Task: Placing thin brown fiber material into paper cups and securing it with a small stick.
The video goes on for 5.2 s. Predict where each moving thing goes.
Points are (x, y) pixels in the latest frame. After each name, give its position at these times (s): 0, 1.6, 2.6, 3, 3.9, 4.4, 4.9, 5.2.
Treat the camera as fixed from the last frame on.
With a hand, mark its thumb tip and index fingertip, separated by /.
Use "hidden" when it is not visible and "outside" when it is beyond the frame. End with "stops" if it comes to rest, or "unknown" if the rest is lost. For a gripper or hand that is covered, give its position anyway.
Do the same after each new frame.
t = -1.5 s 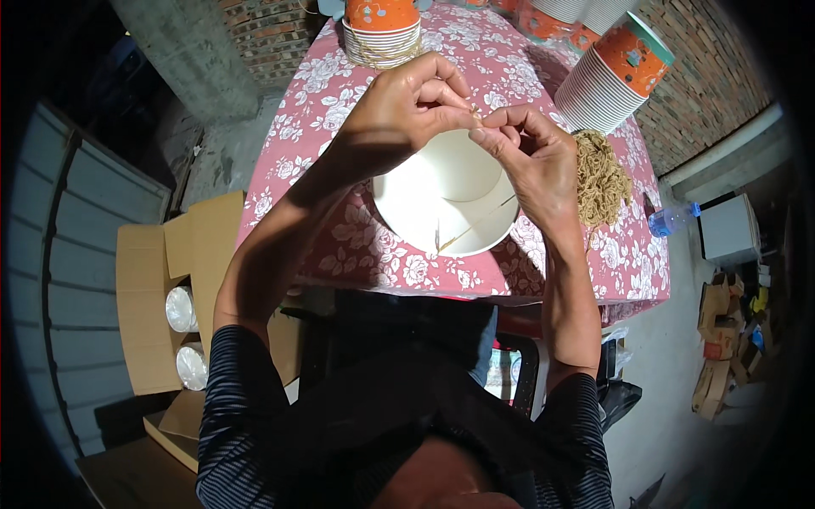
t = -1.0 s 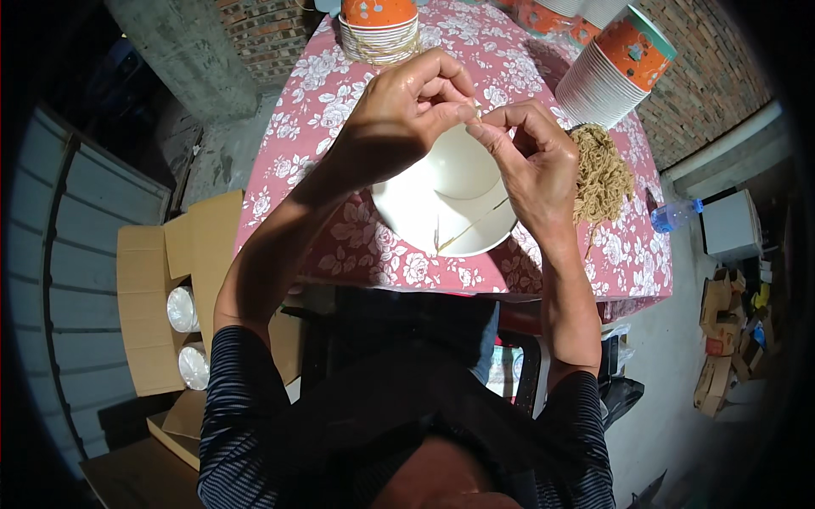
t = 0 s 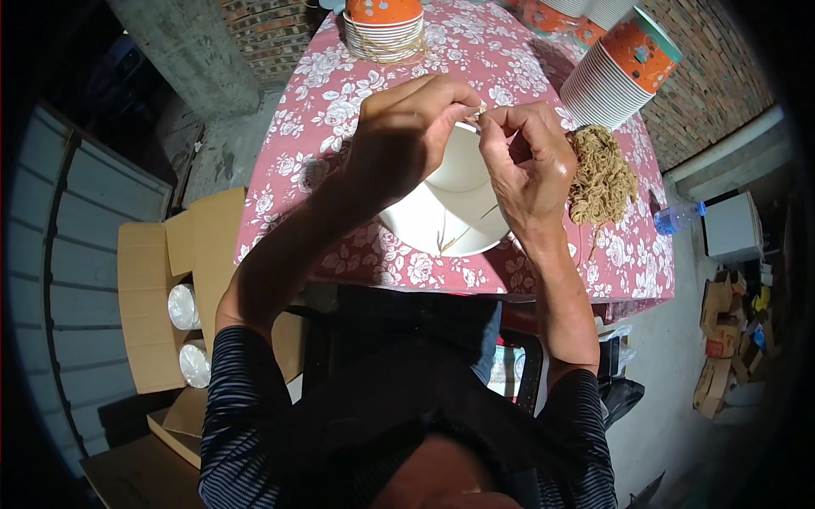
orange paper tub with white interior: (444, 192) (450, 205) (451, 240) (443, 201) (435, 227) (396, 239) (359, 165) (319, 46)
piece of brown twine: (478, 115) (482, 144) (487, 146) (474, 118) (443, 142) hidden hidden hidden
left hand: (463, 109)/(467, 102) (480, 134)/(475, 136) (485, 152)/(478, 136) (462, 120)/(465, 121) (421, 165)/(429, 158) (347, 294)/(355, 222) (361, 215)/(352, 193) (303, 89)/(272, 66)
right hand: (487, 124)/(497, 125) (493, 145)/(501, 140) (498, 116)/(504, 115) (498, 128)/(498, 118) (532, 107)/(519, 113) (413, 182)/(408, 186) (446, 191)/(439, 158) outside/(425, 9)

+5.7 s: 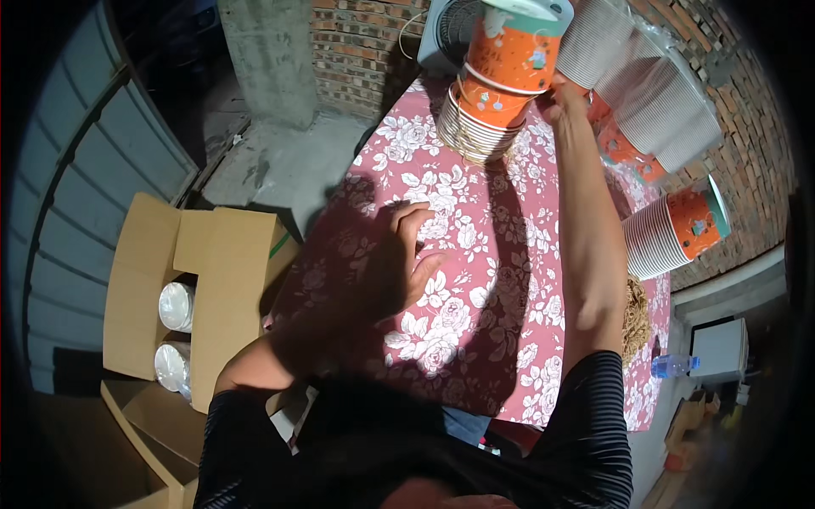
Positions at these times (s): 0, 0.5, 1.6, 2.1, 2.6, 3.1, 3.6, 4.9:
orange paper tub with white interior: (516, 45) (499, 89) stops
orange paper tub with white interior: (698, 219) (698, 219) (698, 213) (645, 241) (537, 285) (540, 307) (536, 313) (536, 313)
piece of brown twine: hidden hidden hidden hidden hidden (615, 325) (546, 396) (509, 396)
left hand: (430, 257)/(422, 214) (458, 206)/(469, 172) (658, 257)/(658, 252) (712, 261)/(714, 203) (514, 328)/(537, 319) (514, 365)/(538, 359) (539, 415)/(561, 399) (512, 395)/(503, 400)
right hand: (537, 73)/(531, 67) (578, 178)/(574, 180) (713, 205)/(716, 199) (785, 252)/(780, 241) (637, 343)/(629, 347) (619, 318)/(613, 328) (564, 393)/(562, 393) unknown

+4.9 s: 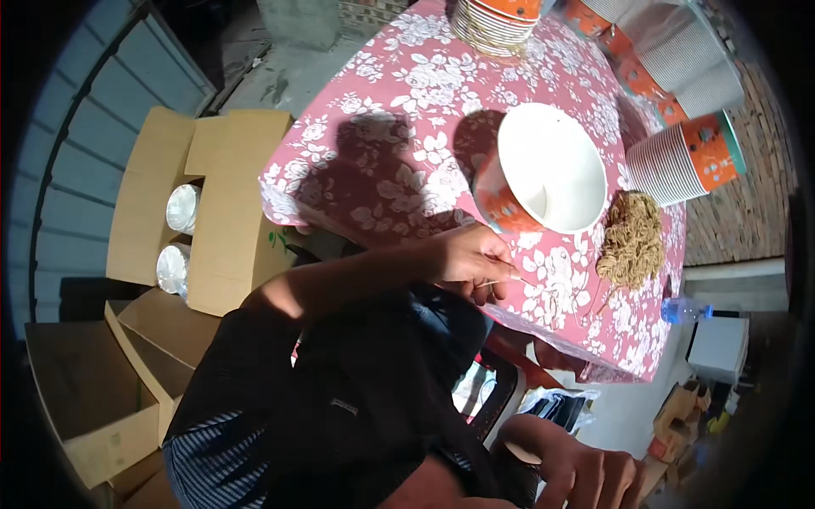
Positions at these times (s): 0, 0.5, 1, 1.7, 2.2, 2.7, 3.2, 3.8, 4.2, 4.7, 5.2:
piece of brown twine: (512, 279) (524, 284) (527, 285) (531, 287) (497, 300) (537, 268) (542, 247) (542, 242) (537, 246) (549, 247) (538, 246)
left hand: (516, 275)/(506, 286) (521, 285)/(506, 292) (522, 292)/(517, 301) (501, 287)/(490, 295) (495, 296)/(480, 298) (516, 210)/(534, 194) (518, 222)/(545, 204) (519, 229)/(544, 206) (535, 225)/(560, 223) (545, 227)/(549, 230) (543, 224)/(543, 219)
right hand: outside (577, 456)/(561, 473) (577, 331)/(585, 314) (559, 294)/(553, 293) (501, 307)/(501, 302) (538, 280)/(533, 278) (536, 262)/(538, 258) (541, 249)/(540, 247) (545, 251)/(545, 250) (553, 255)/(554, 259) (545, 252)/(547, 254)

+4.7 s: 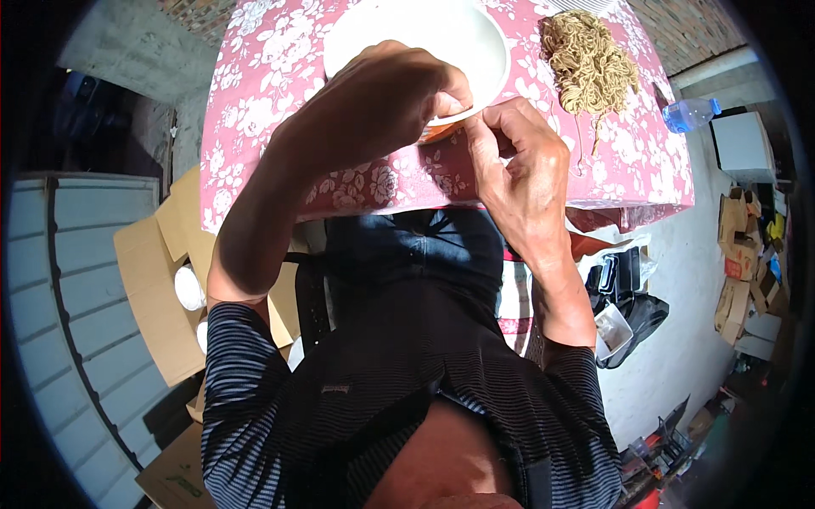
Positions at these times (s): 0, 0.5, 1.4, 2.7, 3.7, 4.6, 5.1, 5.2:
orange paper tub with white interior: (418, 61) (405, 61) (400, 65) (379, 83) (369, 86) (336, 87) (320, 98) (320, 98)
piece of brown twine: (466, 117) (456, 123) (455, 116) (465, 110) (432, 103) (414, 88) (427, 76) (430, 72)
left hand: (447, 100)/(455, 100) (447, 98)/(442, 93) (436, 104)/(440, 102) (443, 102)/(450, 89) (405, 138)/(427, 98) (385, 85)/(389, 87) (365, 50)/(366, 54) (386, 79)/(369, 79)
right hand: (476, 123)/(482, 126) (468, 124)/(474, 125) (470, 126)/(473, 121) (482, 125)/(475, 106) (459, 102)/(448, 93) (448, 108)/(433, 65) (440, 85)/(433, 93) (440, 85)/(434, 88)

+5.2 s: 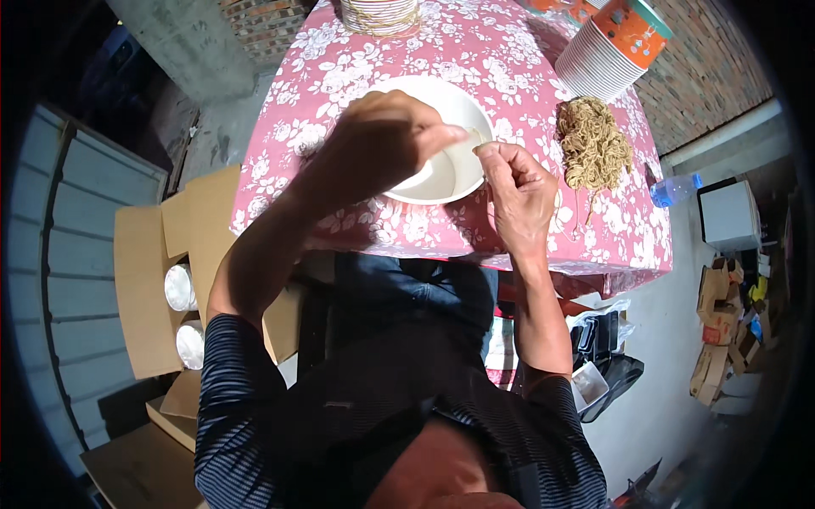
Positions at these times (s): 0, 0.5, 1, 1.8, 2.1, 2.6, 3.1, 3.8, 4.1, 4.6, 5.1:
orange paper tub with white interior: (422, 140) (422, 140) (422, 140) (422, 140) (422, 140) (452, 152) (489, 153) (468, 149) stops
piece of brown twine: (478, 140) (475, 150) (477, 144) (475, 140) (480, 155) (514, 168) (556, 202) (532, 197) (535, 197) (541, 204) (528, 191)
left hand: (449, 138)/(431, 134) (478, 141)/(466, 144) (481, 133)/(478, 136) (441, 100)/(443, 91) (477, 146)/(468, 150) (540, 159)/(534, 158) (540, 206)/(530, 209) (541, 173)/(534, 177) (521, 200)/(537, 186) (530, 200)/(533, 190) (524, 188)/(520, 182)
right hand: (484, 152)/(477, 153) (476, 159)/(479, 152) (475, 156)/(477, 151) (471, 160)/(470, 160) (469, 161)/(472, 161) (509, 200)/(517, 192) (596, 196)/(585, 195) (529, 210)/(529, 208) (532, 215)/(523, 223) (552, 210)/(535, 215) (527, 197)/(524, 193)

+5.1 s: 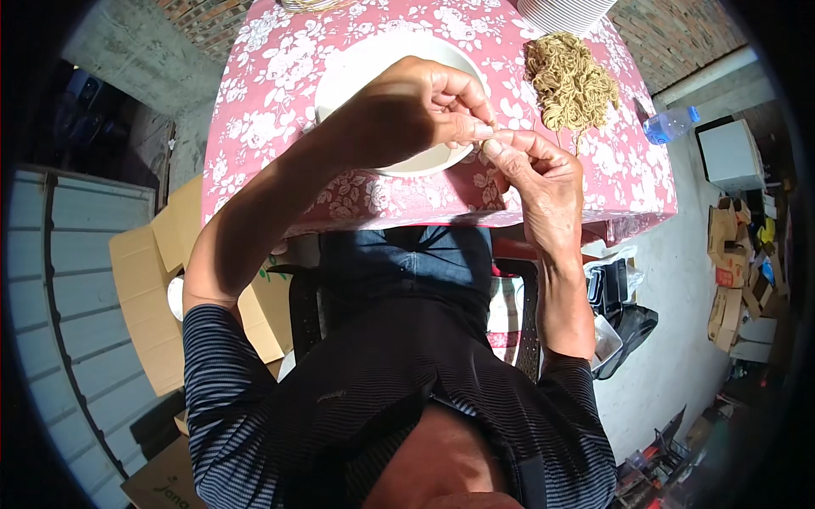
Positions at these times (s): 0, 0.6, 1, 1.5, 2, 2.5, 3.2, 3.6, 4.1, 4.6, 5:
left hand: (481, 135)/(478, 129) (478, 132)/(476, 123) (479, 127)/(473, 118) (472, 127)/(478, 118) (482, 132)/(472, 131) (489, 129)/(478, 123) (474, 138)/(471, 128) (469, 130)/(457, 125) stops
right hand: (488, 145)/(485, 141) (490, 152)/(490, 145) (491, 149)/(494, 143) (496, 143)/(499, 136) (492, 139)/(497, 132) (499, 145)/(501, 142) (526, 138)/(512, 144) (512, 155)/(511, 148) (522, 148)/(516, 147) (460, 162)/(491, 143) (493, 144)/(494, 142)

